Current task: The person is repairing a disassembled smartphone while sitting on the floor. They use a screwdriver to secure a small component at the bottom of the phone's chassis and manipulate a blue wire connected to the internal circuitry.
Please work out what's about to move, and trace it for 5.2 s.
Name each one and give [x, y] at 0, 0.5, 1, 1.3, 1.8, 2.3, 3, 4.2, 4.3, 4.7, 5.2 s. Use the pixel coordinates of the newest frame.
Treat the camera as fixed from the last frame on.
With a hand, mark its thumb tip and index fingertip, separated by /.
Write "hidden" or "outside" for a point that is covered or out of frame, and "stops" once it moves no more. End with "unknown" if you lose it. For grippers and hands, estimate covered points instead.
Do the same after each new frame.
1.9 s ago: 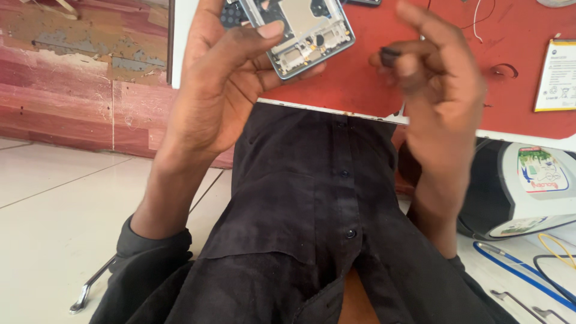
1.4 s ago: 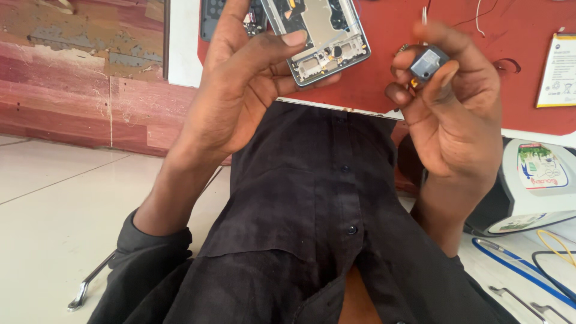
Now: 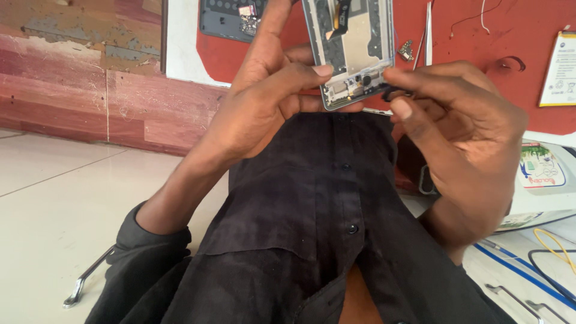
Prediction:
open smartphone chassis: [349, 31] [359, 32] [355, 29] [354, 29] [356, 30] [357, 31] [365, 32] [369, 26] [370, 25] [369, 20] [335, 26]
small black speaker module: [394, 93] [351, 93] [349, 91] [350, 87] [349, 87] [349, 90] [357, 91] [369, 89] [373, 91] [376, 87] [380, 93]
thin blue wire: hidden hidden hidden hidden hidden hidden [396, 58] [412, 49] [427, 48] [441, 35] [455, 37]
left hand: [319, 67]/outside [322, 68]/outside [323, 61]/outside [321, 60]/outside [323, 63]/outside [334, 73]/outside [343, 89]/outside [353, 88]/outside [356, 95]/outside [358, 92]/outside [352, 98]/[269, 8]
right hand: [393, 102]/[403, 68] [354, 103]/[376, 64] [354, 102]/[393, 38] [357, 88]/[392, 33] [358, 91]/[386, 38] [358, 87]/[386, 39] [368, 99]/[462, 21] [421, 90]/[470, 72] [437, 87]/[435, 107] [396, 100]/[404, 86] [394, 101]/[418, 84]

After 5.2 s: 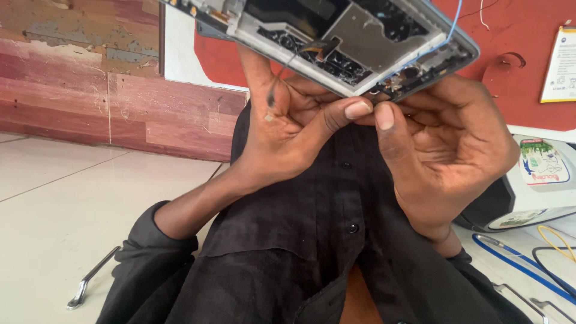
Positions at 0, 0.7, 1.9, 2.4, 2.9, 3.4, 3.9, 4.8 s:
open smartphone chassis: [328, 31] [310, 26] [349, 39] [353, 40] [354, 41] [346, 37] stops
small black speaker module: [375, 95] [385, 87] [378, 107] [374, 105] [372, 105] [365, 100] [364, 103] [368, 99]
thin blue wire: [447, 40] [434, 10] [417, 62] hidden hidden hidden hidden hidden
left hand: [347, 101]/[264, 15] [369, 97]/[307, 29] [365, 106]/outside [360, 112]/[313, 8] [361, 107]/[312, 5] [357, 105]/[307, 2] [358, 99]/outside [359, 104]/[303, 4]
right hand: [389, 103]/[412, 86] [416, 78]/[410, 71] [404, 84]/[426, 30] [388, 88]/[415, 38] [385, 87]/[413, 37] [374, 83]/[402, 33] [375, 86]/[406, 17] [383, 89]/[412, 18]

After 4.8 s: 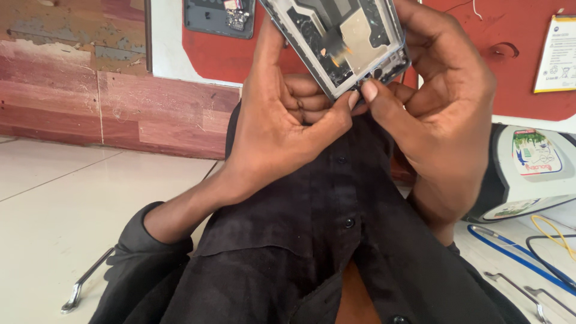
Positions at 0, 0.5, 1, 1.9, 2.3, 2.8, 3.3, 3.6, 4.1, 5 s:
open smartphone chassis: [330, 29] [329, 26] [329, 20] outside outside [315, 2] outside outside outside [315, 6]
small black speaker module: [355, 94] [355, 97] hidden hidden [291, 63] [313, 89] [309, 87] [311, 87] [311, 88] [315, 97]
small charging circuit board: hidden hidden hidden [397, 42] [397, 42] [390, 48] [352, 72] [331, 72] [323, 77] [350, 86]
left hand: [345, 100]/outside [341, 102]/outside [339, 97]/outside [322, 50]/outside [275, 11]/outside [282, 4]/outside [301, 14]/outside [303, 4]/outside [300, 8]/outside [322, 36]/outside
right hand: [369, 83]/[397, 9] [365, 82]/[392, 11] [353, 76]/[375, 13] [371, 66]/[406, 2] [399, 58]/[414, 36] [387, 57]/[401, 35] [377, 77]/[383, 63] [355, 75]/[355, 54] [353, 71]/[334, 48] [363, 59]/[362, 54]

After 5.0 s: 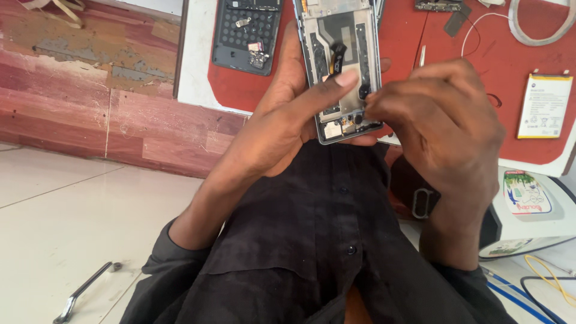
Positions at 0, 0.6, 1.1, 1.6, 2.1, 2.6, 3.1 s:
small charging circuit board: [367, 126] [373, 128] [356, 124] [350, 127] [344, 124] [346, 123] [351, 112]
thin blue wire: hidden [362, 101] [361, 59] [360, 57] [354, 46] [366, 59] [363, 68]
left hand: [344, 82]/[330, 23] [356, 114]/[329, 16] [343, 108]/[311, 15] [338, 108]/[319, 15] [336, 102]/[311, 8] [337, 108]/[310, 11] [338, 102]/[305, 12]
right hand: [377, 102]/[377, 99] [371, 102]/[383, 101] [376, 118]/[381, 106] [359, 113]/[365, 103] [365, 114]/[364, 109] [372, 110]/[360, 106] [393, 110]/[376, 102]

